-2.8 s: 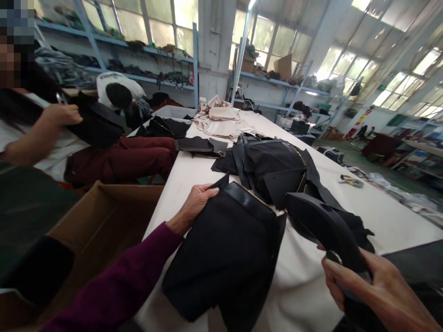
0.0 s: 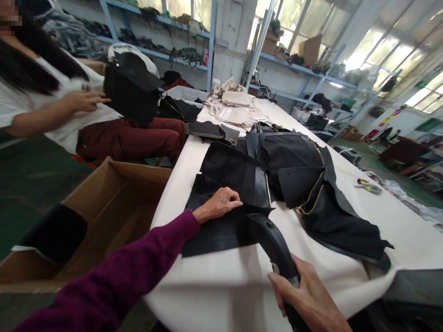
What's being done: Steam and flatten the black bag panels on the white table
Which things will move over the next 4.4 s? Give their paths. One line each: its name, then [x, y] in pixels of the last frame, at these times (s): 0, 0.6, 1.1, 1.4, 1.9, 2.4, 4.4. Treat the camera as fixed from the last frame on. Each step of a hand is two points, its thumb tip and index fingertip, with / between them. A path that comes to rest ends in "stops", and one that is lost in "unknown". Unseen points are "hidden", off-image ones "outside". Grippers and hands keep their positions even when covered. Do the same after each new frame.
black zippered bag panel: [227, 189] [222, 195] [224, 198] [227, 208] [226, 208] [224, 208] [229, 218]
left hand: [243, 203]/[238, 209] [241, 206]/[237, 213] [239, 220]/[245, 218] [249, 258]/[250, 257] [249, 260]/[248, 259] [248, 257]/[247, 258] [245, 176]/[246, 180]
right hand: [270, 269]/[277, 278] [301, 269]/[309, 290] [310, 255]/[323, 284] [342, 321]/outside [294, 293]/[302, 303] [296, 308]/[305, 319] [300, 254]/[310, 269]

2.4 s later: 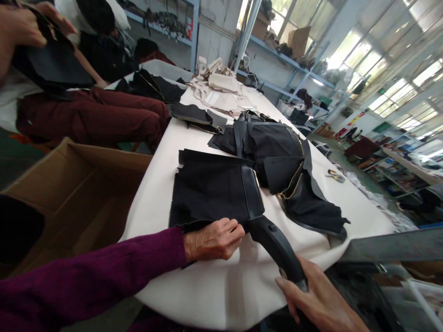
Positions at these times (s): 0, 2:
black zippered bag panel: [213, 194] [217, 204]
left hand: [237, 237]/[235, 239] [234, 163]/[235, 166]
right hand: [278, 274]/[284, 281] [284, 230]/[291, 242]

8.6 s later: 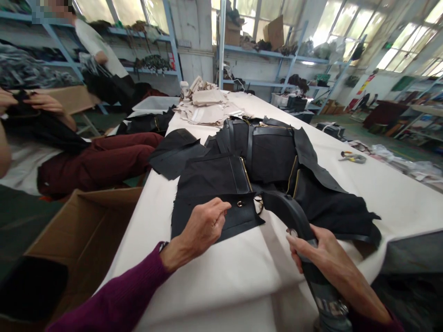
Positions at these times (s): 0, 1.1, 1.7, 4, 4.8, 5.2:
black zippered bag panel: [211, 196] [195, 220] [192, 223] [207, 210] [199, 222] [210, 230]
left hand: [224, 214]/[235, 210] [224, 223]/[235, 206] [220, 226]/[232, 208] [229, 252]/[239, 243] [215, 201]/[221, 195] [218, 187]/[223, 191]

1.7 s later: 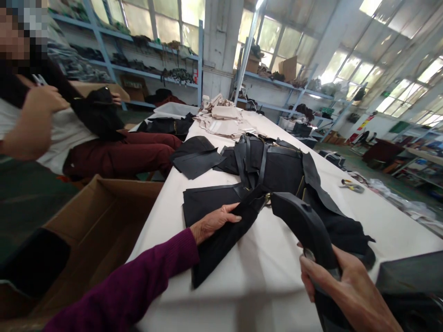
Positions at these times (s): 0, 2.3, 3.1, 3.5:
black zippered bag panel: [218, 217] [227, 210] [225, 216] [228, 227]
left hand: [243, 222]/[251, 210] [245, 248]/[252, 243] [240, 201]/[244, 197] [239, 191]/[242, 196]

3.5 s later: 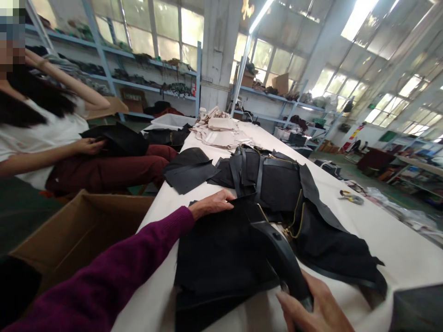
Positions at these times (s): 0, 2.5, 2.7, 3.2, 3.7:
black zippered bag panel: [221, 254] [214, 236] [213, 234] [213, 231] [216, 237]
left hand: [233, 210]/[237, 215] [225, 241]/[228, 234] [224, 239]/[228, 233] [225, 239]/[228, 233] [234, 268]/[233, 273]
right hand: [275, 286]/[285, 299] outside [287, 325]/outside [284, 267]/[291, 282] [305, 309]/[316, 331]

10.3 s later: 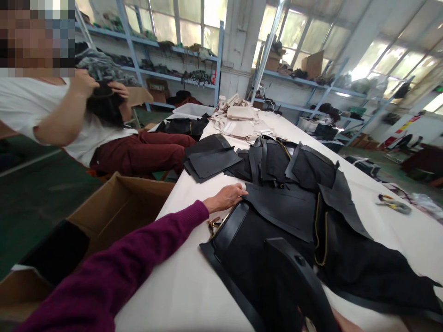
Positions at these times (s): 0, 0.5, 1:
black zippered bag panel: [267, 244] [261, 241] [247, 276]
left hand: [243, 198]/[249, 198] [243, 188]/[238, 195] [243, 215]/[234, 223]

